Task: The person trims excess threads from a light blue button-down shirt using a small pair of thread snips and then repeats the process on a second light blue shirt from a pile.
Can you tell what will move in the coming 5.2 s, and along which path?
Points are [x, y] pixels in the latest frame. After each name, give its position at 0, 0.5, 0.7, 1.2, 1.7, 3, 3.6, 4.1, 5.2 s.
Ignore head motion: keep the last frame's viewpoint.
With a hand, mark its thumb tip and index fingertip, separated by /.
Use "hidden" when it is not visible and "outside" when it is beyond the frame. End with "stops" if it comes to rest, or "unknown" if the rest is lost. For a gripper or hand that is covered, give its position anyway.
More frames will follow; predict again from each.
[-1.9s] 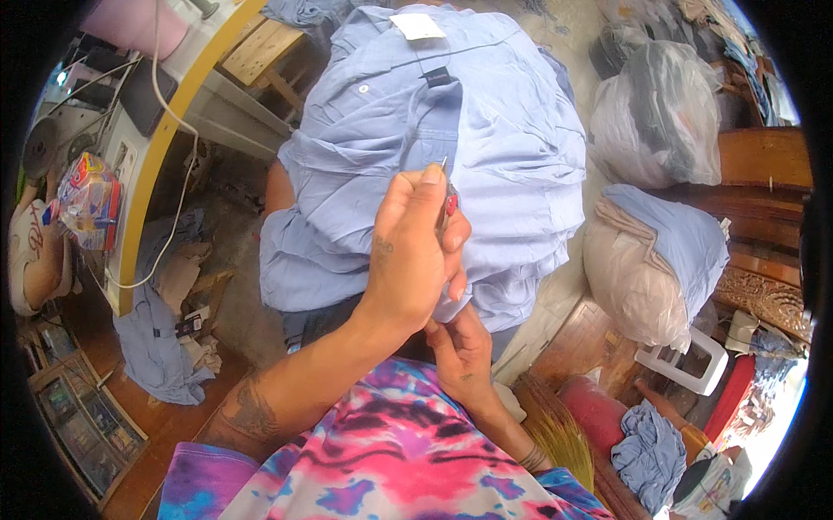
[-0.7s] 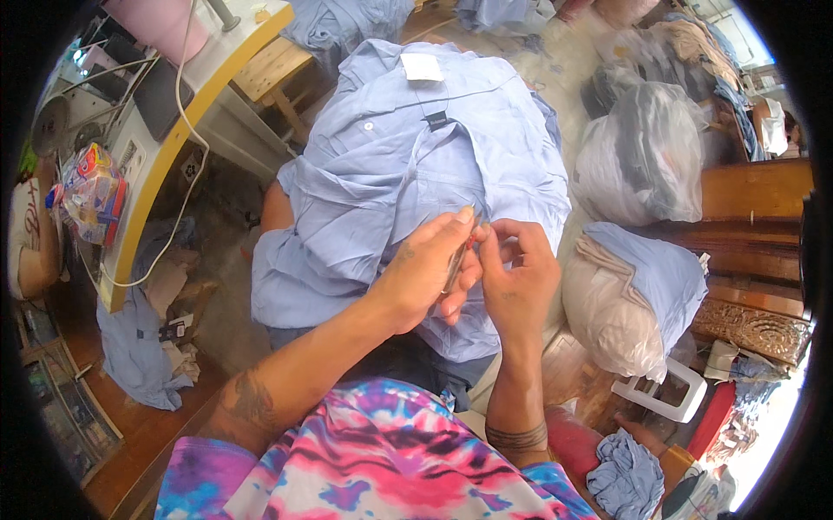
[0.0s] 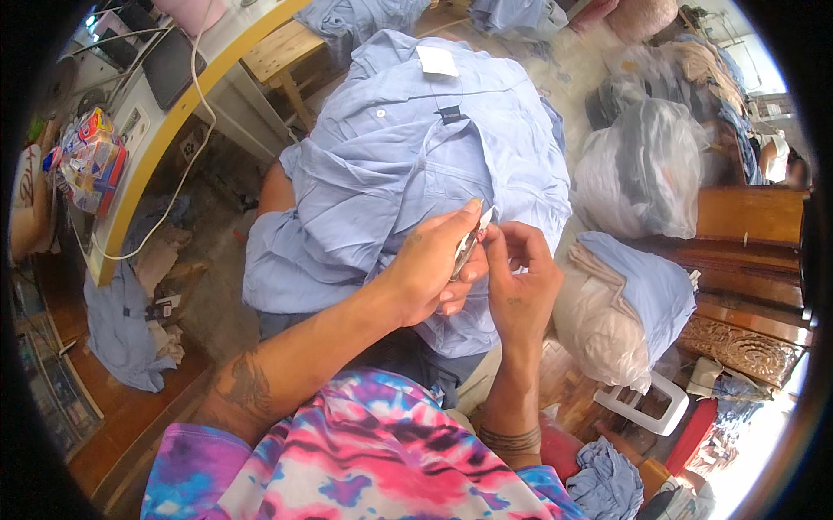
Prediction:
small metal thread snips with red handle: [470, 243] [473, 246] [474, 249] [474, 247] [483, 246] [467, 235] [442, 215] [436, 196] hidden
left hand: [470, 200]/[493, 240] [471, 209]/[495, 247] [470, 210]/[498, 247] [469, 209]/[498, 244] [482, 204]/[504, 243] [453, 200]/[466, 225] [429, 181]/[444, 207] [426, 161]/[440, 189] [446, 109]/[407, 111]
right hand: [496, 235]/[502, 229] [501, 240]/[507, 233] [505, 242]/[510, 235] [506, 244]/[508, 239] [512, 244]/[513, 235] [487, 257]/[484, 250] [460, 290]/[463, 279] [455, 331]/[453, 320] [439, 234]/[462, 216]

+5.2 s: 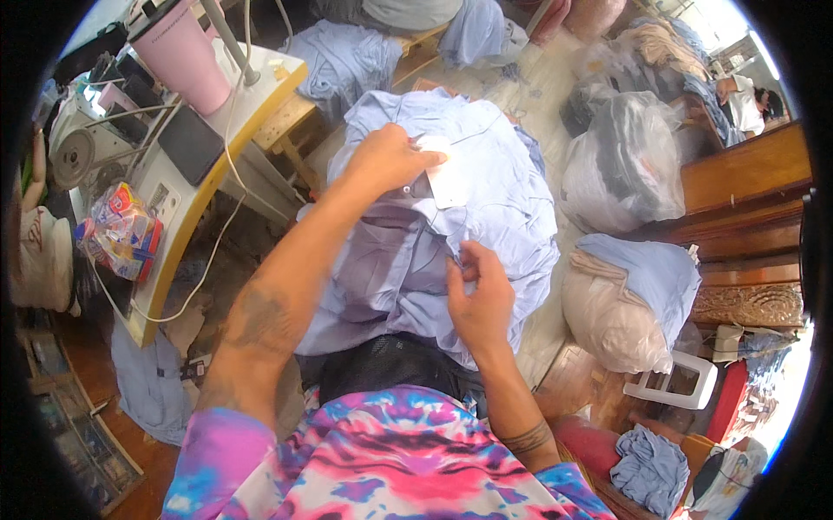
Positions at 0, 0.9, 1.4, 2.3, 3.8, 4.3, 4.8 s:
small metal thread snips with red handle: hidden [359, 141] [391, 197] [439, 280] [436, 291] [436, 266] [430, 256]
light blue button-down shirt: [423, 247] [466, 257] [463, 236] [458, 208] [448, 215] [454, 212] [441, 210]
left hand: [439, 163]/[407, 169] [386, 138]/[376, 127] unknown
right hand: [451, 267]/[467, 249] [642, 168]/[644, 163] unknown

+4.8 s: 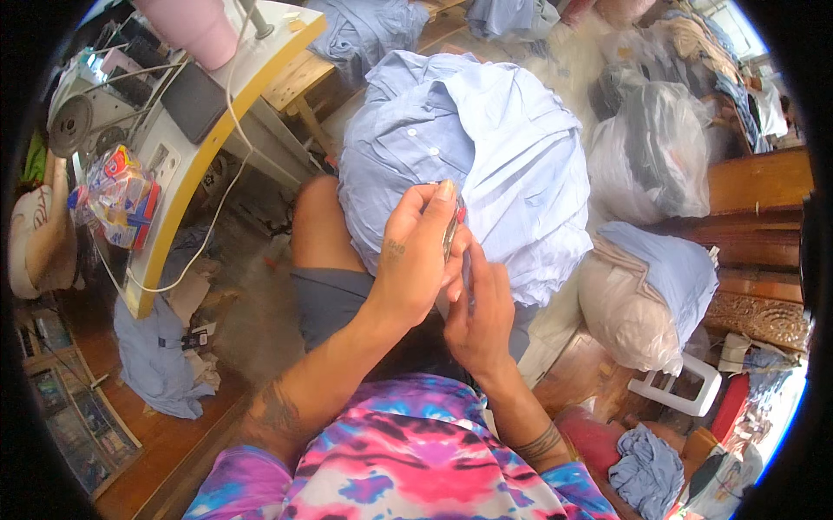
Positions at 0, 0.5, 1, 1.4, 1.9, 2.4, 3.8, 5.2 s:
small metal thread snips with red handle: [454, 227] [441, 201] [401, 175] [392, 181] [398, 166] [402, 192] [416, 254] [449, 257]
light blue button-down shirt: [469, 175] [444, 174] [436, 176] [420, 164] [416, 146] [405, 162] [447, 174] [444, 178]
left hand: [439, 185]/[455, 204] [420, 163]/[440, 184] [370, 138]/[393, 154] [370, 151]/[397, 167] [375, 138]/[400, 152] [378, 168]/[398, 186] [423, 252]/[443, 271] [461, 268]/[457, 285]
right hand: [458, 281]/[473, 239] [452, 302]/[464, 264] [448, 305]/[454, 269] [465, 312]/[474, 266] [422, 172]/[429, 135] [450, 208]/[446, 198] [468, 262]/[478, 260] [472, 263]/[476, 260]

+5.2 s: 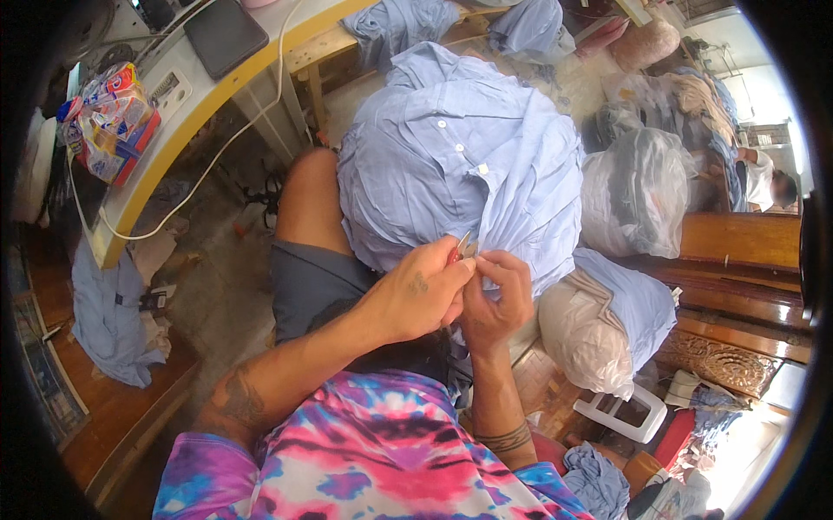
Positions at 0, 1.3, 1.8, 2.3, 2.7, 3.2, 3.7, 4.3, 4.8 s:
small metal thread snips with red handle: [459, 252] [445, 203] [438, 188] [443, 173] [438, 172] [437, 165] [438, 177] [444, 188] [446, 170]
left hand: [472, 265]/[461, 281] [455, 207]/[454, 206] [445, 195]/[439, 188] [450, 183]/[439, 170] [441, 176]/[437, 170] [439, 175]/[442, 176] [444, 183]/[438, 179] [450, 195]/[444, 193] [452, 178]/[442, 173]
right hand: [474, 263]/[483, 260] [460, 274]/[470, 281] [448, 282]/[463, 290] [465, 279]/[476, 275] [464, 274]/[477, 272] [477, 270]/[488, 267] [462, 194]/[476, 171] [467, 186]/[473, 176] [459, 189]/[463, 178]

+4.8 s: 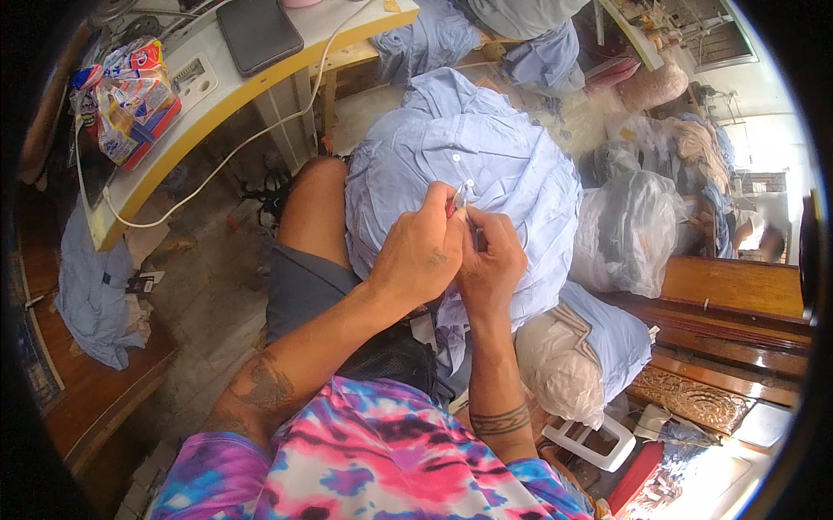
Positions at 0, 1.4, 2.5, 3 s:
small metal thread snips with red handle: [456, 203] [507, 149] [466, 170] [506, 185]
light blue button-down shirt: [465, 201] [493, 219] [508, 214] [533, 226]
left hand: [461, 212]/[452, 205] [527, 169]/[510, 176] [477, 191]/[472, 162] [520, 287]/[526, 231]
right hand: [464, 222]/[470, 212] [522, 199]/[522, 202] [522, 281]/[519, 284] [563, 239]/[556, 248]

